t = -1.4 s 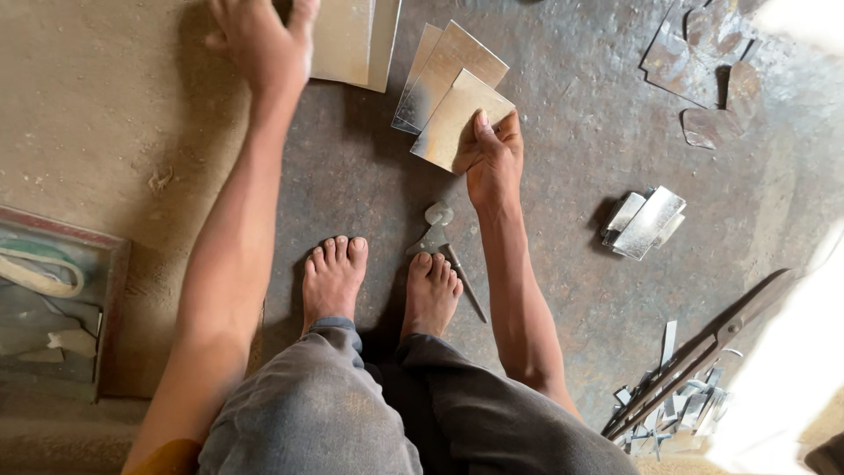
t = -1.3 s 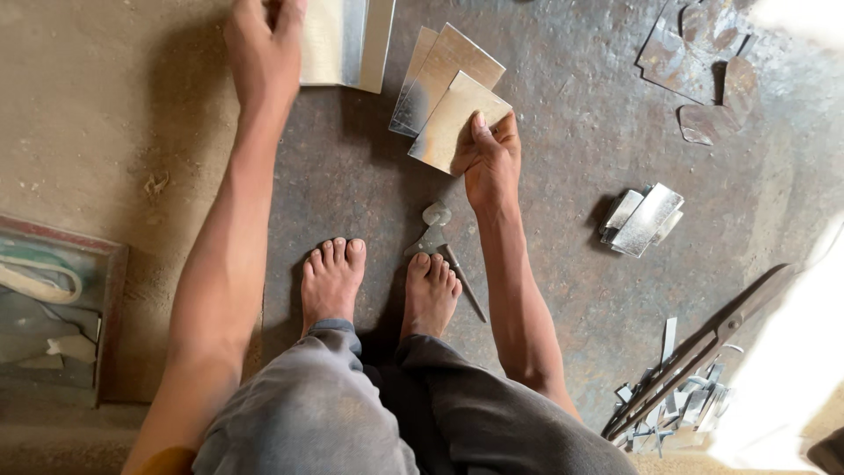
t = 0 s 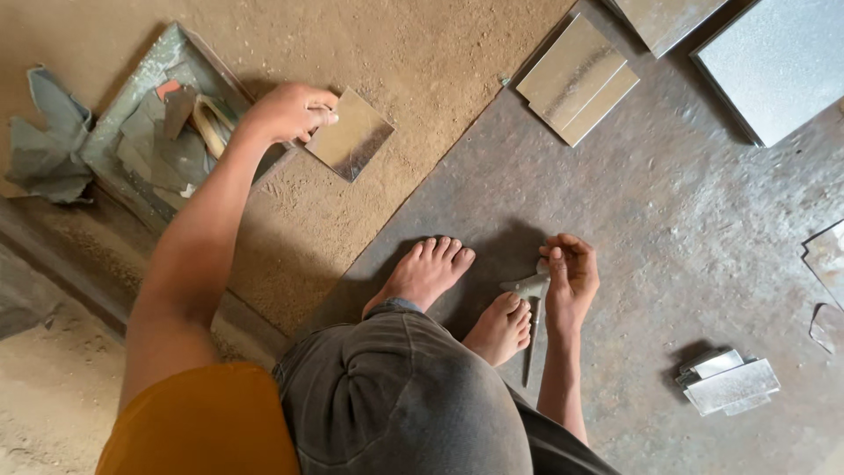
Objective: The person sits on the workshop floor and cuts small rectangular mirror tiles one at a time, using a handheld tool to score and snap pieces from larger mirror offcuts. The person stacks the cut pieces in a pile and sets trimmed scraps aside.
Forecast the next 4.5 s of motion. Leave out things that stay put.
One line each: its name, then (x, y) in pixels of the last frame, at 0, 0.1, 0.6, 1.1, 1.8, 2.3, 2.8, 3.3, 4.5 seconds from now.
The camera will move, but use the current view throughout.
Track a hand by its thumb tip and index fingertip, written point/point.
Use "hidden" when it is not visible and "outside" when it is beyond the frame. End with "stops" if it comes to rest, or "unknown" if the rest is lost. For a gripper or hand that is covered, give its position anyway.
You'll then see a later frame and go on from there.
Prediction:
rectangular shiny tile: (571, 74) (571, 74) (571, 74) (571, 74) (549, 224) (528, 301) (570, 237) (580, 217) (534, 272)
small shaped metal template: (531, 282) (532, 283) (536, 280) (523, 282) (519, 286) (536, 264) (554, 241) (571, 218) (522, 266)
thin pointed metal scribe: (531, 343) (531, 343) (531, 343) (531, 343) (531, 343) (531, 343) (531, 343) (531, 343) (502, 348)
left hand: (334, 119)/(337, 104) (332, 117)/(333, 99) (257, 185)/(266, 143) (298, 57)/(294, 33) (510, 215)/(502, 204) (498, 266)/(504, 267) (547, 212)/(570, 193) (520, 243)/(570, 218) (486, 288)/(504, 270)
right hand: (557, 248)/(562, 236) (560, 249)/(564, 238) (559, 256)/(561, 245) (549, 273)/(553, 262) (538, 304)/(541, 283) (521, 313)/(526, 291) (551, 266)/(560, 257) (569, 260)/(583, 244) (487, 368)/(503, 381)

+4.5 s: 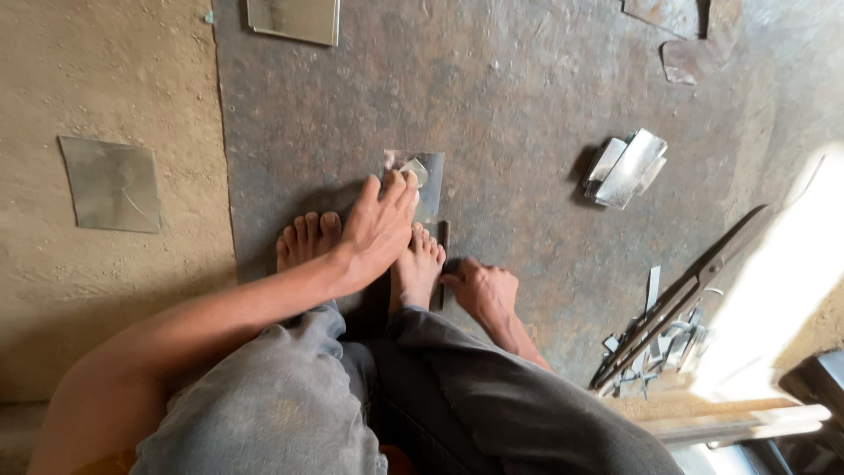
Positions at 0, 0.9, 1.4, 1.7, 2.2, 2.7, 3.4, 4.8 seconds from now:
small shaped metal template: (413, 178) (416, 184) (418, 188) (414, 193) (415, 191) (420, 197) hidden (415, 226)
thin pointed metal scribe: (442, 261) (477, 194) (469, 194) (470, 215) (461, 243) (483, 260) (411, 196) (405, 191)
left hand: (395, 221)/(400, 194) (389, 234)/(386, 221) (383, 236)/(398, 201) (381, 240)/(395, 205) (381, 233)/(405, 200) (391, 243)/(395, 218) (357, 222)/(362, 207) (338, 235)/(337, 239)
right hand: (449, 279)/(468, 278) (455, 181)/(454, 183) (439, 181)/(449, 182) (443, 201)/(451, 201) (440, 218)/(450, 222) (460, 247)/(465, 246) (410, 220)/(407, 212) (425, 208)/(417, 206)

